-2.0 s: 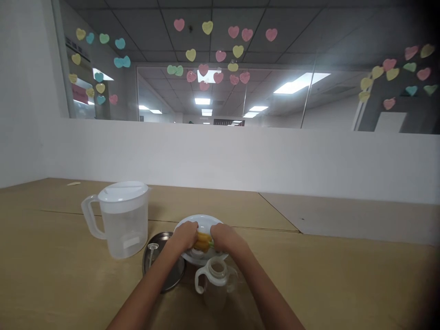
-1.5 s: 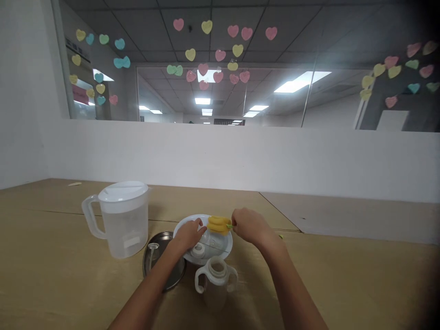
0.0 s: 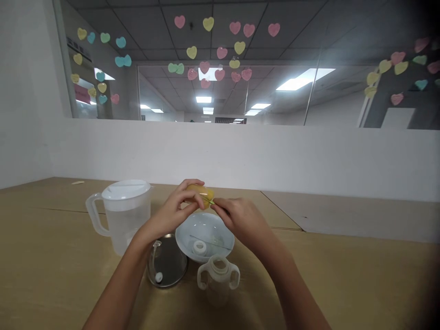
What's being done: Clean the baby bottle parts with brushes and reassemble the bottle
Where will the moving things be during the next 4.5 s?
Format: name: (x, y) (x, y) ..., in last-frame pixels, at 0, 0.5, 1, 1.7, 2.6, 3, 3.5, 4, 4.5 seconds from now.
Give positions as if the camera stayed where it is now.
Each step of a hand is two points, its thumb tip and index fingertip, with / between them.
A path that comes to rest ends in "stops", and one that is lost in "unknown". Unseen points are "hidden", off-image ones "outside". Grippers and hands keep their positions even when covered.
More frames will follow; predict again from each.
yellow sponge brush with green handle: (206, 199) (197, 203) (207, 197) (207, 197) (214, 207) (214, 207) (215, 208) (216, 205) (210, 202)
clear bottle cap: (195, 196) (187, 197) (179, 208) (168, 242) stops
clear silicone nipple: hidden hidden hidden hidden hidden hidden hidden (198, 208) (185, 203)
left hand: (204, 201)/(204, 206) (188, 183)/(192, 182) (183, 213)/(190, 194) (169, 242)/(168, 235) (198, 232)/(202, 225) (206, 240)/(209, 242) (211, 247)/(210, 239) (202, 210)/(202, 209) (187, 209)/(185, 205)
right hand: (214, 205)/(217, 215) (207, 209)/(210, 221) (220, 203)/(222, 213) (220, 204)/(222, 215) (233, 215)/(229, 221) (232, 216)/(227, 219) (232, 216)/(224, 216) (233, 213)/(228, 217) (231, 210)/(220, 212)

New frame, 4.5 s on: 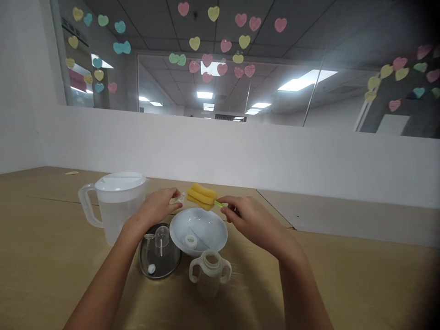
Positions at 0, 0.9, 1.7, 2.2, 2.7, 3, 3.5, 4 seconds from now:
yellow sponge brush with green handle: (206, 197) (210, 197) (208, 200) (211, 201) (208, 202) (205, 203) (193, 205) (224, 183)
clear silicone nipple: (181, 197) (162, 249) (163, 252) stops
white screw ring: (191, 240) (191, 240) (190, 214) (189, 195) (195, 194) (192, 198) (184, 202) (162, 223)
left hand: (182, 203)/(180, 199) (164, 256)/(166, 246) (191, 246)/(190, 240) (189, 199)/(189, 197) (192, 202)/(196, 182) (192, 211)/(197, 185) (181, 214)/(186, 189) (162, 227)/(163, 215)
right hand: (226, 206)/(215, 208) (230, 205)/(220, 204) (229, 208)/(219, 207) (231, 209)/(223, 217) (224, 208)/(215, 215) (218, 209)/(211, 216) (206, 211)/(203, 220) (249, 205)/(234, 203)

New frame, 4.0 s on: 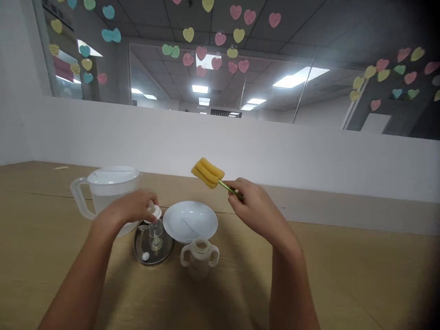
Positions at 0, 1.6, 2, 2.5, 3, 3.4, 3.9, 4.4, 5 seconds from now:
yellow sponge brush with green handle: (213, 176) (209, 183) (208, 184) (201, 175) (195, 183) (194, 195) (200, 196) (190, 193) (190, 190)
baby bottle with two handles: (199, 258) (198, 261) (202, 259) (171, 184) (167, 179) (175, 184) (189, 192) (174, 187) (174, 186)
white screw ring: (155, 213) hidden hidden (154, 248) stops
left hand: (155, 217)/(157, 207) (207, 254)/(205, 246) (198, 272)/(211, 244) (185, 188)/(183, 175) (171, 185)/(172, 167) (176, 190)/(184, 176) (189, 199)/(198, 182) (177, 192)/(180, 175) (179, 192)/(180, 175)
right hand: (235, 195)/(221, 194) (226, 196)/(230, 210) (226, 196)/(225, 207) (218, 193)/(210, 188) (216, 203)/(205, 197) (216, 205)/(206, 207) (206, 201)/(202, 203) (216, 203)/(202, 198) (208, 195)/(202, 192)

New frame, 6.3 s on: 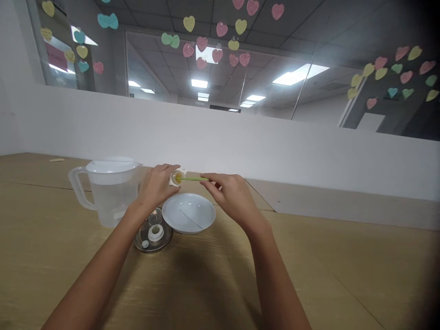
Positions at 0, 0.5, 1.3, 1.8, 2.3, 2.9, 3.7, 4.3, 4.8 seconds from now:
yellow sponge brush with green handle: (189, 179) (189, 177) (189, 177) (189, 177) (190, 176) (191, 175) (235, 201) (239, 211) (227, 205)
baby bottle with two handles: (174, 178) (174, 177) (174, 176) (173, 176) (171, 176) (171, 176) (165, 180) (179, 194) (200, 235)
left hand: (176, 184)/(180, 168) (177, 183)/(180, 166) (176, 182)/(179, 166) (174, 183)/(178, 166) (174, 182)/(178, 166) (174, 183)/(177, 166) (159, 183)/(174, 172) (188, 194)/(186, 176) (202, 242)/(217, 208)
right hand: (205, 180)/(199, 180) (212, 177)/(203, 169) (216, 177)/(210, 172) (214, 176)/(208, 174) (216, 174)/(210, 172) (220, 173)/(216, 171) (288, 164)/(284, 158) (260, 182)/(255, 182) (242, 190)/(238, 194)

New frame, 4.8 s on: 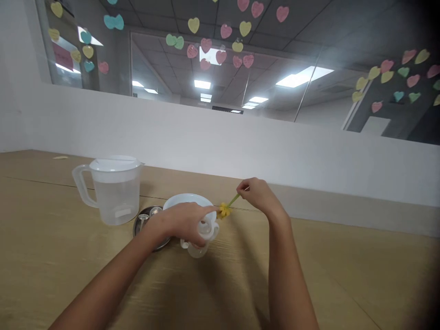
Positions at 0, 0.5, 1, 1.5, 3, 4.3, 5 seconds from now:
yellow sponge brush with green handle: (228, 206) (219, 213) (217, 215) hidden (214, 240) stops
baby bottle with two handles: (201, 236) (196, 251) stops
clear straw with white weight: (142, 223) (142, 223) (142, 223) (142, 223) (135, 227) (183, 190) (183, 190)
thin wire straw brush: (193, 219) (193, 219) (193, 219) (193, 219) (190, 210) (202, 184) hidden
left hand: (203, 243)/(218, 209) (193, 259)/(214, 239) (200, 248)/(209, 222) (152, 216)/(156, 204) (148, 217)/(146, 210) (180, 189)/(187, 181) (180, 191)/(189, 183)
right hand: (243, 192)/(239, 196) (223, 216)/(218, 206) (218, 230)/(216, 219) (216, 228)/(219, 221) (203, 207)/(197, 204) (223, 180)/(215, 171) (217, 187)/(207, 180)

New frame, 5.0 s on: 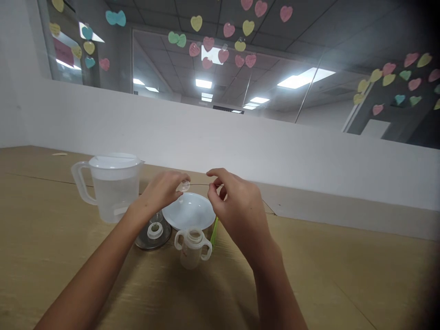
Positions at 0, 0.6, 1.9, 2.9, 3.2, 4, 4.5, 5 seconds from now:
clear straw with white weight: (184, 188) (182, 188) (182, 190) (190, 194) (193, 197) (192, 195) (183, 190) (185, 189)
thin wire straw brush: (199, 184) (196, 187) (196, 195) (196, 192) hidden hidden (196, 184) (201, 176)
left hand: (180, 190)/(189, 182) (183, 190)/(189, 183) (180, 191)/(189, 185) (186, 195)/(196, 194) (188, 198)/(193, 202) (189, 196)/(196, 199) (191, 197)/(195, 194) (195, 196)/(201, 167)
right hand: (218, 186)/(208, 179) (210, 186)/(201, 183) (207, 199)/(192, 188) (206, 195)/(189, 192) (205, 196)/(190, 202) (194, 196)/(185, 197) (206, 181)/(199, 179) (201, 186)/(187, 181)

